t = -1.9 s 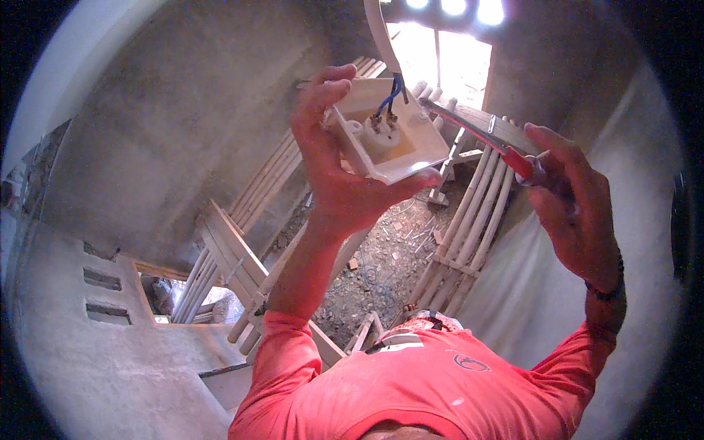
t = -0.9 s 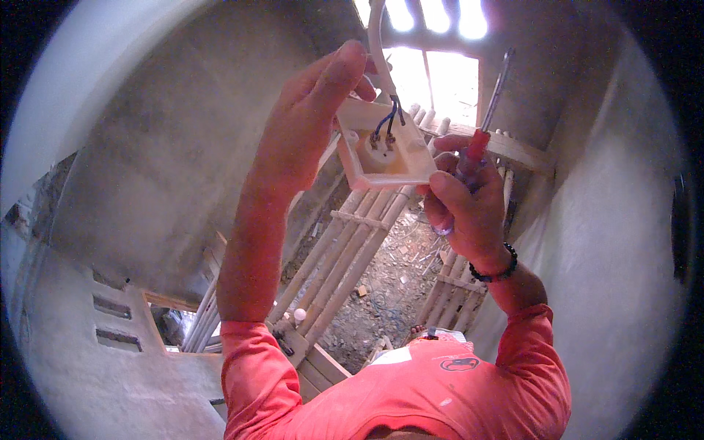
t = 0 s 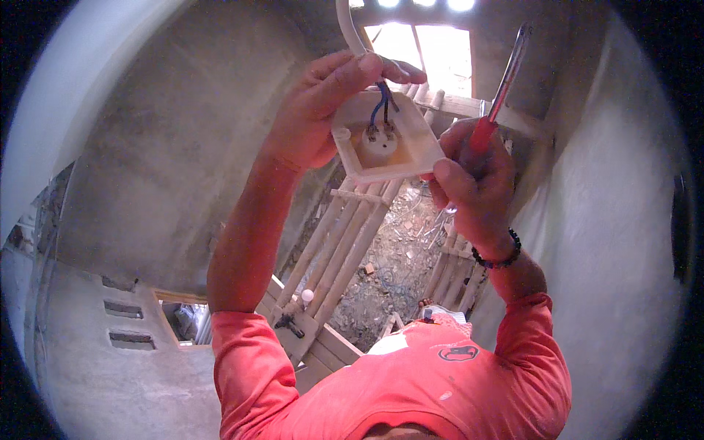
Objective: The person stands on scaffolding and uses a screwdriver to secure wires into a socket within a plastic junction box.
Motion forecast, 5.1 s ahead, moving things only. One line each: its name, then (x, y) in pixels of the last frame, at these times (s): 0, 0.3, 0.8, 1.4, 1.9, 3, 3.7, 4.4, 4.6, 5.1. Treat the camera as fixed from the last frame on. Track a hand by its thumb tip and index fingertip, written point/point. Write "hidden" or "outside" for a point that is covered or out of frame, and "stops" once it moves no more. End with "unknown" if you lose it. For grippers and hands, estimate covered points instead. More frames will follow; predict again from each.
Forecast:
white plastic socket box: (385, 136) (373, 111) (366, 90) (391, 91) (307, 116) (271, 152) (285, 153) (291, 147) (294, 150) (292, 158)
screwdriver with red and clear handle: (484, 132) (510, 122) (459, 134) (501, 115) (400, 140) (360, 151) (375, 154) (379, 143) (387, 145) (387, 136)
white electrical cable: (355, 42) (333, 22) (321, 18) (333, 19) (250, 70) (216, 99) (237, 97) (251, 91) (257, 94) (255, 101)
left hand: (365, 64)/(396, 82) (356, 42)/(375, 44) (345, 28)/(357, 26) (352, 22)/(370, 24) (280, 79)/(290, 72) (231, 100)/(246, 96) (252, 105)/(267, 100) (264, 95)/(272, 92) (278, 91)/(282, 92) (270, 101)/(276, 101)
right hand: (435, 164)/(447, 140) (496, 169)/(488, 128) (498, 171)/(494, 138) (548, 153)/(552, 120) (450, 171)/(454, 148) (415, 170)/(409, 148) (425, 157)/(413, 148) (417, 162)/(410, 132) (423, 167)/(420, 143) (420, 149)/(425, 127)

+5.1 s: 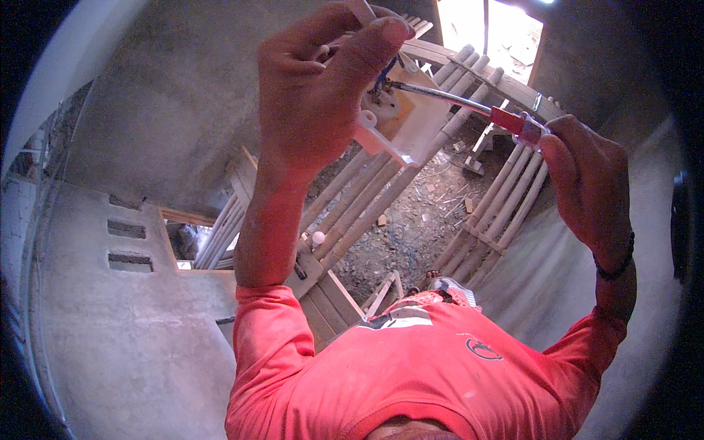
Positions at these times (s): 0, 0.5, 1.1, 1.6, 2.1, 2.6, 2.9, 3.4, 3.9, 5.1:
white plastic socket box: (399, 110) (379, 111) (373, 112) (392, 119) (409, 123) (404, 121) (399, 116) (393, 114) (380, 112) (346, 119)
screwdriver with red and clear handle: (505, 120) (495, 115) (497, 113) (517, 119) (530, 124) (524, 124) (522, 118) (524, 108) (527, 115) (464, 153)
white electrical cable: (362, 11) (339, 14) (330, 14) (346, 14) (357, 13) (351, 12) (343, 9) (333, 8) (315, 12) (261, 26)
left hand: (392, 17)/(391, 22) (371, 13)/(372, 23) (353, 13)/(360, 19) (376, 17)/(382, 23) (390, 17)/(400, 23) (384, 13)/(393, 20) (380, 3)/(389, 15) outside/(380, 13) (341, 2)/(361, 11) (291, 30)/(314, 25)
right hand: (539, 153)/(552, 132) (525, 148)/(540, 128) (537, 139)/(541, 111) (565, 147)/(562, 117) (579, 155)/(575, 118) (575, 153)/(565, 113) (575, 149)/(563, 108) (573, 140)/(564, 103) (570, 144)/(564, 104) (509, 205)/(526, 163)

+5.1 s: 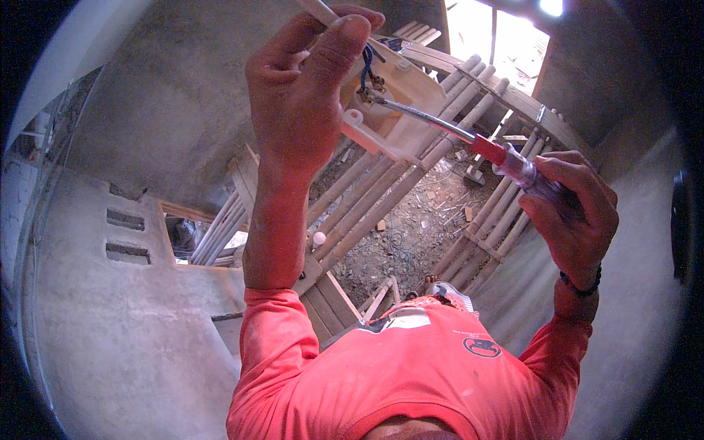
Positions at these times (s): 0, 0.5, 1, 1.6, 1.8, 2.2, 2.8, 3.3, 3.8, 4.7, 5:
white plastic socket box: (391, 108) (382, 113) (382, 120) (390, 121) (391, 120) (391, 114) (386, 116) (383, 121) (386, 123) (395, 127) (394, 133)
screwdriver with red and clear handle: (487, 150) (479, 147) (480, 148) (481, 153) (479, 158) (485, 143) (483, 152) (490, 150) (486, 149) (502, 140) (501, 141)
white electrical cable: (321, 12) (320, 18) (327, 25) (344, 26) (353, 25) (339, 21) (332, 24) (329, 27) (334, 27) (356, 31) (354, 34)
left hand: (353, 21)/(367, 21) (360, 21)/(361, 21) (367, 27)/(369, 24) (378, 33)/(382, 32) (392, 34)/(396, 35) (375, 39)/(381, 41) (370, 37)/(372, 35) (358, 42)/(366, 34) (369, 44)/(373, 34) (386, 45)/(388, 44) (388, 52)/(392, 51)
right hand: (525, 198)/(541, 161) (520, 192)/(531, 155) (524, 180)/(520, 156) (529, 182)/(518, 160) (532, 188)/(514, 169) (536, 184)/(530, 140) (536, 189)/(524, 149) (526, 185)/(514, 163) (524, 183)/(511, 160) (542, 174)/(536, 130) (539, 172)/(541, 141)

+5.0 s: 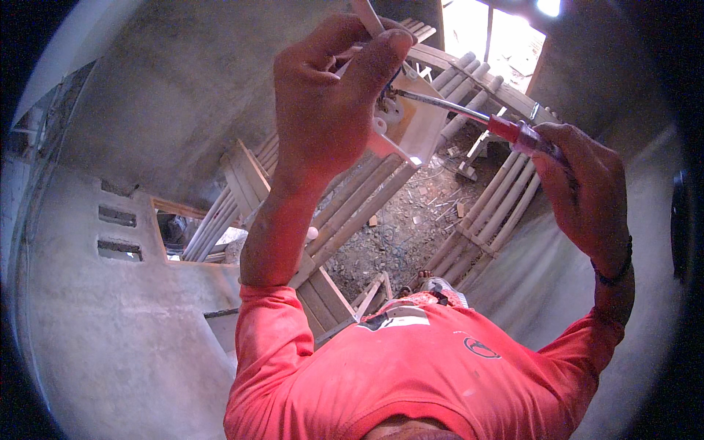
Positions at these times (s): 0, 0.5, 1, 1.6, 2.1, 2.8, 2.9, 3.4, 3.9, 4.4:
white plastic socket box: (404, 114) (410, 111) (432, 107) (433, 109) (432, 109) (433, 99) (437, 99) (432, 96) (426, 96) hidden
screwdriver with red and clear handle: (504, 129) (520, 119) (551, 107) (553, 103) (552, 105) (552, 110) (553, 109) (548, 106) (546, 101) (550, 106)
white electrical cable: (367, 18) (360, 12) outside outside outside outside outside outside outside hidden
left hand: (401, 35)/(403, 37) (397, 17)/(402, 27) (409, 2)/(415, 17) outside/(421, 13) (409, 1)/(415, 10) outside outside outside outside unknown
right hand: (541, 160)/(542, 130) (569, 144)/(565, 115) (604, 135)/(596, 96) (610, 131)/(594, 88) (607, 138)/(590, 89) (603, 147)/(590, 101) (605, 148)/(594, 102) (599, 148)/(583, 96) (598, 143)/(574, 88) (597, 148)/(579, 100)

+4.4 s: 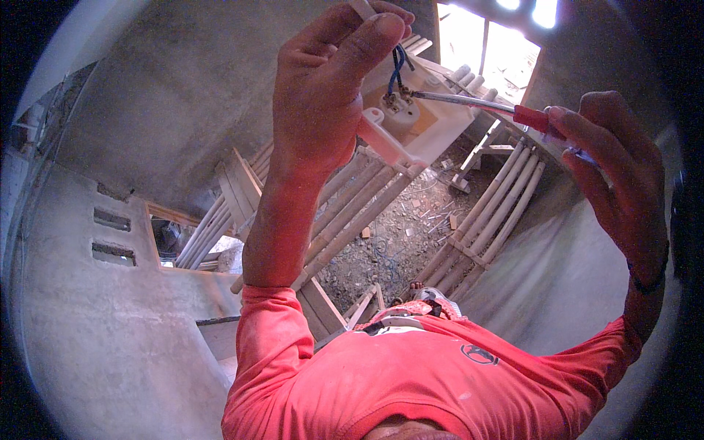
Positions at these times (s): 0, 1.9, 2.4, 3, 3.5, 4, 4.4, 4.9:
white plastic socket box: hidden (391, 113) (388, 112) (398, 116) (403, 113) (409, 113) (402, 109) (389, 110)
screwdriver with red and clear handle: (530, 118) (528, 121) (511, 139) (513, 135) stops
white electrical cable: hidden (327, 9) (320, 10) (341, 11) (349, 9) (355, 8) (341, 8) (321, 11)
right hand: (577, 156)/(557, 110) (549, 168)/(543, 122) (550, 176)/(553, 149) (560, 169)/(571, 150) stops

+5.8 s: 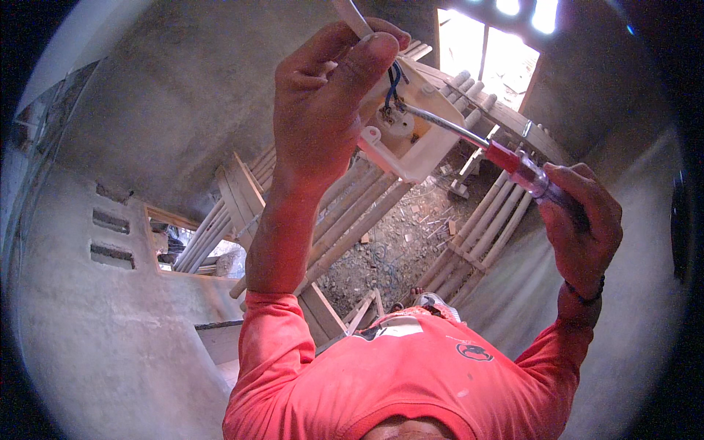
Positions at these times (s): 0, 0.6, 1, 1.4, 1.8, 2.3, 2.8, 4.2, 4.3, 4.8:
white plastic socket box: (406, 123) (401, 127) (403, 142) (410, 152) (425, 167) (439, 164) (441, 155) (413, 118) (412, 118) (411, 127)
screwdriver with red and clear handle: (502, 156) (500, 145) (499, 146) (500, 152) (501, 165) (506, 171) (505, 172) (491, 163) (490, 162) (491, 171)
white electrical cable: (353, 19) (351, 23) (363, 27) (382, 27) (408, 28) (413, 24) (405, 16) (368, 8) stops
left hand: (386, 43)/(397, 36) (381, 44)/(395, 40) (385, 49)/(406, 51) (394, 53)/(420, 58) (426, 62)/(445, 68) (435, 61)/(454, 66) (439, 57)/(450, 62) (404, 42)/(406, 37) (402, 41)/(404, 36) (398, 44)/(405, 42)
right hand: (544, 202)/(552, 168) (541, 190)/(553, 159) (547, 181)/(547, 150) (543, 174)/(534, 147) (544, 176)/(521, 159) (542, 183)/(515, 168) (537, 189)/(519, 177) (535, 203)/(541, 182) (535, 203)/(540, 180) (536, 210)/(542, 186)

